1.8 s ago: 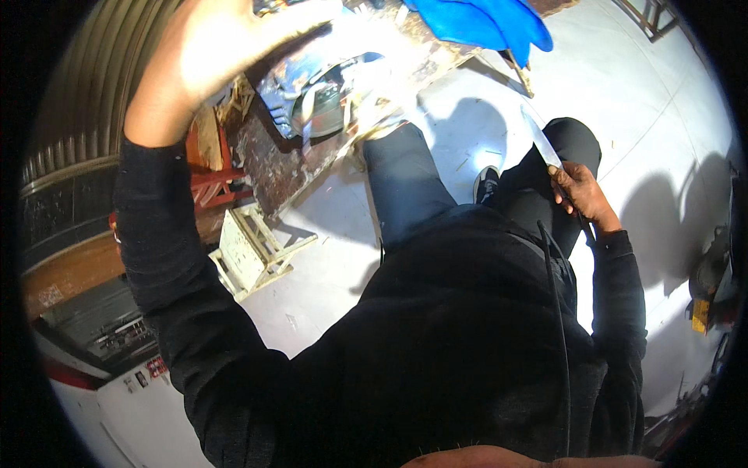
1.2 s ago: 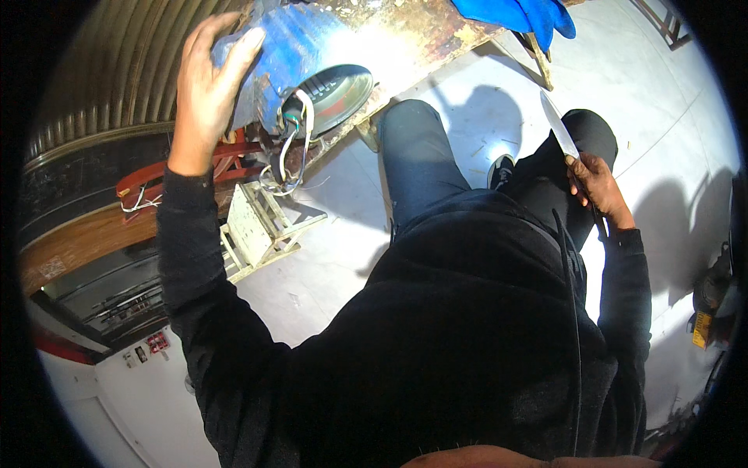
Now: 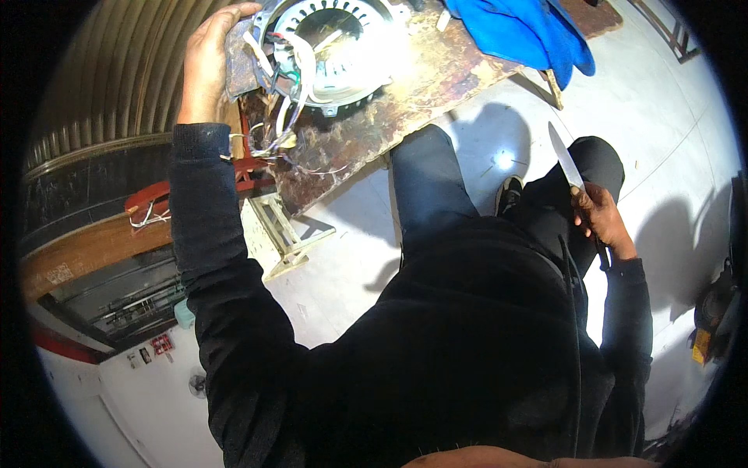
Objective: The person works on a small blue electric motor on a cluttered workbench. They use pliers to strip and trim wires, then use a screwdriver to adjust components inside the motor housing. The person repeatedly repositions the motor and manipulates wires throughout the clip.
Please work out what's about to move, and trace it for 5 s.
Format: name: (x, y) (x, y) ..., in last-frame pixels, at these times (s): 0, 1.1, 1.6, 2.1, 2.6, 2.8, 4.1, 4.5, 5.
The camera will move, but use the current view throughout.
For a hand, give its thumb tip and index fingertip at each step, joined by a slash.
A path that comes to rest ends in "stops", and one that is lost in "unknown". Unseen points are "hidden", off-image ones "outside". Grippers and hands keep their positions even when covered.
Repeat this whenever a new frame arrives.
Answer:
blue electric motor housing: (321, 53) (330, 101) (321, 117) (328, 116) stops
long steel knife: (573, 173) (473, 153) (411, 139) (392, 137) (394, 135) hidden hidden (412, 125) (385, 125)
bundle of motor lead wires: (286, 111) (363, 178) (369, 186) (376, 185) stops
left hand: (223, 19)/(252, 10) (256, 144)/(262, 114) (269, 166)/(266, 129) (275, 167)/(269, 128) stops
right hand: (572, 186)/(576, 206) (497, 173)/(496, 172) (429, 154)/(430, 151) (422, 169)/(396, 147) (437, 169)/(415, 149) (419, 164)/(393, 147) (412, 160)/(386, 142) (426, 146)/(424, 137) (394, 157)/(390, 141)

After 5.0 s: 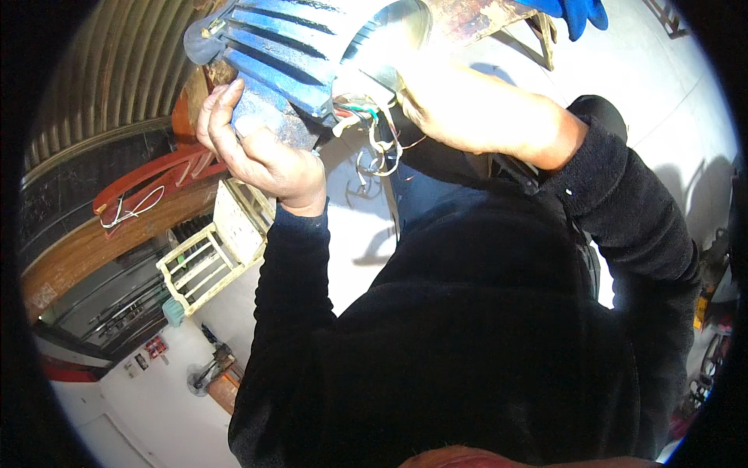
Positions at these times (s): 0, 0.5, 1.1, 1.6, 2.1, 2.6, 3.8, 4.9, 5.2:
blue electric motor housing: (321, 58) (318, 58) (319, 56) (321, 57) (314, 54) (320, 43) outside outside outside
long steel knife: (383, 68) (420, 76) (442, 102) (435, 50) (470, 128) (556, 110) hidden (466, 26) (467, 9)
bundle of motor lead wires: (378, 136) (375, 139) (377, 136) (378, 137) (367, 144) (371, 137) (379, 94) (377, 88) (377, 84)
left hand: (251, 125)/(240, 80) (253, 119)/(242, 78) (252, 117)/(242, 80) (255, 121)/(245, 85) (252, 126)/(239, 88) (254, 133)/(244, 88) outside outside outside
right hand: (396, 104)/(389, 87) (463, 99)/(451, 78) (489, 132)/(491, 135) (495, 55)/(477, 41) (533, 138)/(529, 122) (593, 141)/(597, 141) (468, 63)/(460, 48) (505, 49)/(502, 48) (520, 47)/(507, 25)

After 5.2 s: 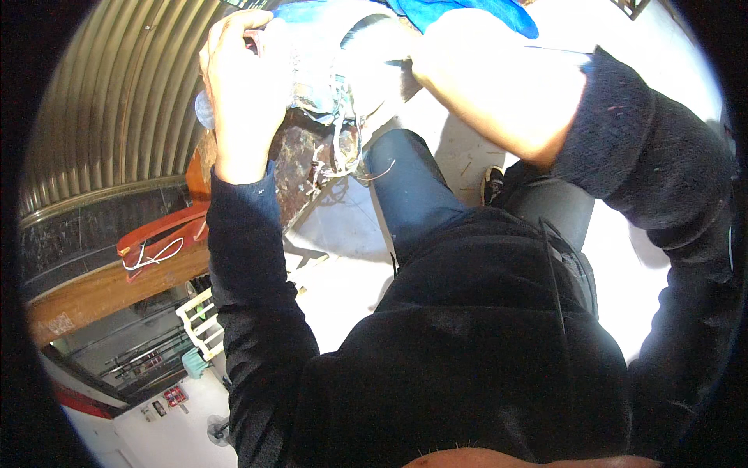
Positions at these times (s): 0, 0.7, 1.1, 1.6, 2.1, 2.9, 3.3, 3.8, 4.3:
blue electric motor housing: (327, 61) (319, 69) (306, 76) (297, 120) (292, 150) (302, 168) stops
long steel knife: (402, 64) (400, 105) (543, 105) (481, 38) (417, 50) (409, 40) stops
bundle of motor lead wires: (345, 140) (345, 146) (341, 155) (319, 180) (328, 194) (338, 206) (340, 211) (343, 214) (376, 222)
left hand: (275, 32)/(267, 18) (269, 49)/(259, 35) (259, 96)/(250, 75) (239, 143)/(231, 116) (256, 194)/(239, 168) (322, 237)/(315, 228) (346, 208)/(343, 206) (337, 206)/(339, 204) (372, 219)/(374, 213)
right hand: (449, 84)/(435, 68) (446, 116)/(422, 95) (565, 140)/(566, 145) (514, 59)/(500, 45) (397, 27)/(382, 9) (348, 202)/(353, 207) (351, 216)/(360, 217) (351, 219)/(358, 219) (380, 216)/(390, 211)

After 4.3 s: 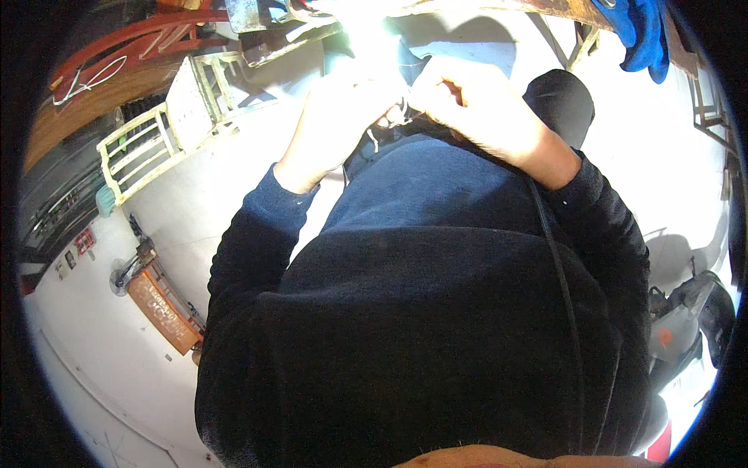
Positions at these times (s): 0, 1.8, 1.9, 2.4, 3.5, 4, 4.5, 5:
bundle of motor lead wires: (395, 99) (371, 62) (382, 50) (363, 31) (318, 43) (309, 43) (372, 48) (376, 62)
left hand: (391, 94)/(393, 86) (332, 106)/(344, 101) (364, 77)/(378, 74) (354, 58)/(372, 70) (302, 65)/(306, 87) (290, 70)/(298, 84) (361, 35)/(385, 33) (359, 46)/(372, 51)
right hand: (410, 98)/(420, 96) (450, 95)/(458, 82) (433, 90)/(440, 80) (426, 42)/(412, 44) (424, 68)/(406, 62) (453, 51)/(432, 42) (437, 126)/(409, 110) (395, 66)/(393, 50)

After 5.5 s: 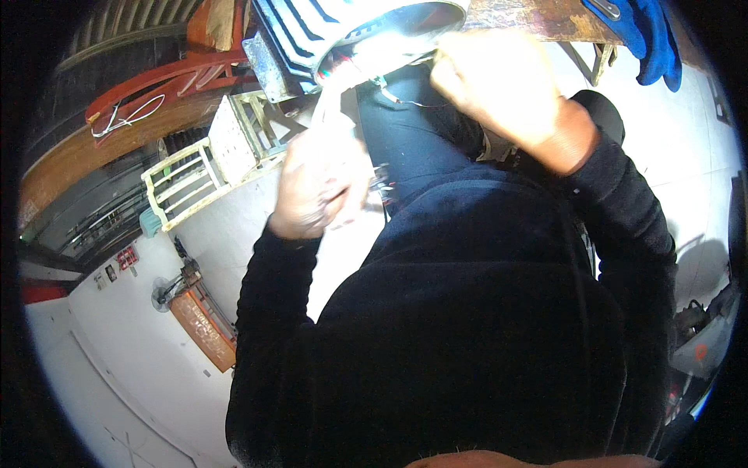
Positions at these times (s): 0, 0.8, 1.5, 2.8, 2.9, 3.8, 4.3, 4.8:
bundle of motor lead wires: (341, 99) (322, 104) (329, 102) (380, 104) (384, 109) (395, 103) (387, 90) (388, 93)
left hand: (332, 128)/(338, 158) (295, 131)/(325, 121) (319, 133)/(340, 125) (364, 94)/(379, 87) (361, 93)/(377, 87) (398, 92)/(415, 103) (397, 97)/(411, 105) (407, 103)/(418, 104)
right hand: (424, 75)/(443, 68) (394, 109)/(385, 83) (390, 87)/(386, 61) (385, 91)/(378, 86) (381, 96)/(376, 89) (440, 118)/(463, 125) (469, 132)/(485, 126) (515, 111)/(522, 105)

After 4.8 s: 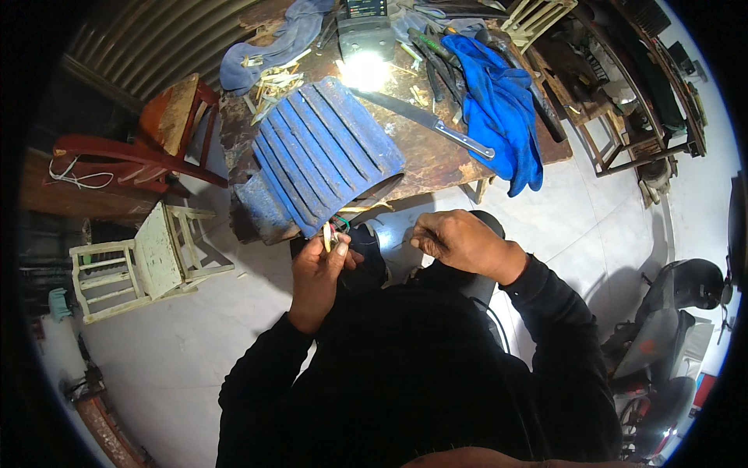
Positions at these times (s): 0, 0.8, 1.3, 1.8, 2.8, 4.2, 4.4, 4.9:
blue electric motor housing: (324, 154) (324, 154) (328, 149) (376, 118) (379, 132) (324, 126) (320, 126) (310, 128)
bundle of motor lead wires: (334, 234) (345, 244) (351, 238) (388, 209) (381, 218) (383, 223) (373, 207) (365, 213)
left hand: (342, 242)/(349, 242) (290, 243)/(253, 213) (315, 192)/(257, 125) (297, 167)/(257, 99) (337, 146)/(329, 100) (295, 130)/(291, 77) (294, 127)/(287, 72) (294, 124)/(284, 67)
right hand: (420, 241)/(424, 236) (447, 137)/(449, 127) (333, 109)/(323, 88) (425, 68)/(414, 60) (399, 80)/(396, 67) (390, 163)/(382, 140) (379, 161)/(372, 138) (378, 163)/(375, 143)

